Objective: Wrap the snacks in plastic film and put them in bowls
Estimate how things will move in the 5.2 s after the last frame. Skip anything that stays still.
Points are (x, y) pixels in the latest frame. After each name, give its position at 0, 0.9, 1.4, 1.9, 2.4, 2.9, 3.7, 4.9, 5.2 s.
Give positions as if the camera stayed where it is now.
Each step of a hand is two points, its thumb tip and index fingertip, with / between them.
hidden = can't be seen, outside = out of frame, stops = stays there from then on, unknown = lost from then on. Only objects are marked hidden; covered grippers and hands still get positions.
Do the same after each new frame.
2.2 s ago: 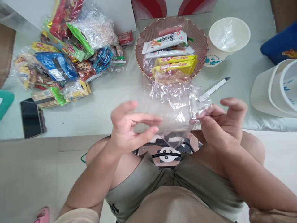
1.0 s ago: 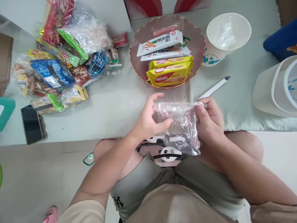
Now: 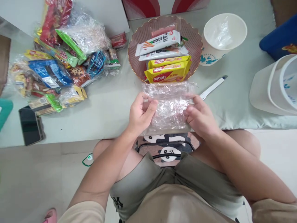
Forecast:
clear plastic film: (169, 108) (170, 114) (170, 122) (171, 119) (187, 102) hidden hidden (219, 38) (219, 38)
clear plastic film: (87, 33) (87, 33) (87, 33) (87, 33) (87, 33) (87, 33) (87, 33) (164, 123) (163, 119)
green-edged cracker packets: (83, 37) (83, 37) (83, 37) (83, 37) (83, 37) (83, 37) (83, 37) (159, 124) (162, 117)
left hand: (159, 100)/(151, 104) (159, 107)/(157, 103) (159, 114)/(166, 100) (170, 120)/(175, 110) (169, 112)/(165, 103) (167, 107)/(164, 109) (123, 79)/(126, 89) (132, 97)/(141, 100) (163, 123)/(163, 99)
right hand: (180, 109)/(182, 102) (193, 103)/(179, 113) (173, 128)/(175, 127) (174, 124)/(167, 124) (188, 108)/(189, 107) (220, 44)/(213, 43) (192, 9)/(188, 17) (155, 110)/(158, 103) (159, 115)/(163, 108)

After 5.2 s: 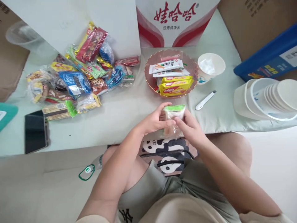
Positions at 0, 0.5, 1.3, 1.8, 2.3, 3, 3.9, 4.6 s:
clear plastic film: (174, 121) (173, 120) (174, 116) (168, 111) (168, 113) (175, 122) (164, 113) (172, 114)
green-edged cracker packets: (174, 119) (172, 117) (172, 114) (165, 109) (167, 111) (176, 121) (167, 113) (173, 115)
white utility knife: (206, 100) (205, 101) (193, 119) (179, 128) (220, 118) (211, 99) stops
left hand: (177, 123)/(173, 105) (173, 121)/(170, 102) (172, 123)/(164, 105) (169, 117)/(158, 101) (164, 118)/(158, 106) (172, 120)/(170, 116) (135, 101)/(129, 101) (158, 116)/(156, 109)
right hand: (172, 117)/(173, 113) (202, 99)/(205, 94) (194, 122)/(190, 120) (181, 134)/(175, 136) (217, 123)/(220, 118) (176, 125)/(174, 115) (206, 105)/(203, 107) (199, 92)/(200, 95)

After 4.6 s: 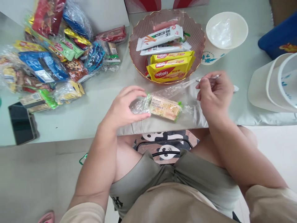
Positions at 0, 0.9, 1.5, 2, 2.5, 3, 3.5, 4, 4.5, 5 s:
clear plastic film: (165, 105) (153, 103) (154, 102) (154, 103) (155, 110) (157, 125) (157, 119) (159, 114) (165, 111) (169, 108)
green-edged cracker packets: (163, 108) (162, 112) (161, 111) (161, 111) (161, 111) (162, 114) (165, 114) (171, 105) (232, 72) (263, 26)
left hand: (146, 109)/(145, 100) (125, 87)/(129, 89) (126, 82)/(128, 83) (139, 110)/(139, 102) (137, 134)/(136, 135) (143, 118)/(144, 119) (144, 116)/(149, 94) (139, 118)/(148, 94) (140, 109)/(145, 91) (153, 93)/(156, 92)
right hand: (201, 77)/(201, 81) (177, 106)/(174, 106) (186, 104)/(184, 106) (181, 107)/(176, 101) (187, 124)/(185, 126) (172, 114)/(167, 108) (171, 119)/(161, 104) (172, 114)/(167, 98) (249, 72)/(216, 71) (227, 54)/(241, 29)

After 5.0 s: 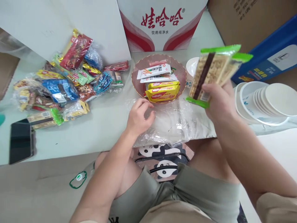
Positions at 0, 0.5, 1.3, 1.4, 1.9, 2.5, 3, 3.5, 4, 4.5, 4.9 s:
clear plastic film: (165, 123) (166, 124) (166, 124) (166, 124) (166, 124) (166, 126) (165, 125) (159, 123) (162, 114) (160, 113) (158, 119)
green-edged cracker packets: (215, 74) (181, 72) (178, 73) (176, 73) (180, 73) stops
left hand: (151, 111)/(154, 110) (152, 114)/(154, 114) (155, 116)/(156, 117) (155, 116)/(155, 117) (144, 111)/(146, 111) (142, 111)/(135, 98) (143, 112)/(145, 104) (126, 110)/(121, 110) (139, 115)/(135, 102) (135, 108)/(128, 93) (136, 110)/(131, 112)
right hand: (200, 87)/(205, 73) (179, 76)/(184, 64) (183, 77)/(182, 76) (180, 81)/(178, 79) (183, 118)/(189, 105) (195, 113)/(201, 117) (197, 117)/(204, 119) (190, 108)/(189, 108) (205, 101)/(198, 102) (194, 118)/(189, 123) (187, 120)/(186, 125)

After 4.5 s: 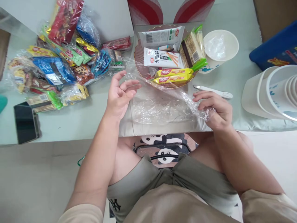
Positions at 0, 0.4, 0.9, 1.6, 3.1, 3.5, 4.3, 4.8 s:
clear plastic film: (165, 100) (162, 107) (165, 106) (164, 106) (167, 112) (161, 118) (175, 102) (172, 105)
left hand: (136, 93)/(128, 75) (137, 96)/(131, 98) (134, 108)/(137, 107) (135, 107)/(139, 106) (130, 116)/(141, 117) (141, 107)/(150, 100) (149, 102)/(158, 90) (161, 102)/(160, 102)
right hand: (205, 107)/(197, 113) (195, 111)/(193, 116) (202, 98)/(194, 98) (197, 115)/(191, 111) (204, 98)/(203, 104) (177, 114)/(171, 105) (182, 103)/(186, 106) (171, 114)/(176, 111)

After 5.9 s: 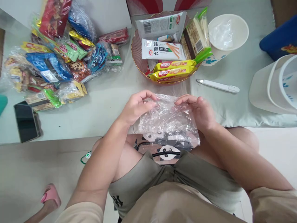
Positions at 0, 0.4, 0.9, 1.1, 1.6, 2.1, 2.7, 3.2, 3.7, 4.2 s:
clear plastic film: (169, 120) (165, 111) (168, 105) (169, 107) (163, 107) (165, 112) (171, 112) (244, 62) hidden hidden
left hand: (155, 103)/(155, 102) (153, 105)/(151, 92) (163, 110)/(160, 106) (162, 108)/(160, 104) (154, 105)/(152, 101) (148, 105)/(157, 105) (167, 115)/(169, 111) (177, 102)/(173, 98) (171, 98)/(166, 101) (117, 71)/(119, 81)
right hand: (188, 98)/(177, 105) (178, 105)/(180, 90) (174, 109)/(177, 107) (176, 106)/(177, 104) (181, 109)/(178, 115) (172, 126)/(168, 128) (173, 117)/(175, 105) (232, 70)/(250, 71) (219, 17)/(223, 36) outside/(225, 5)

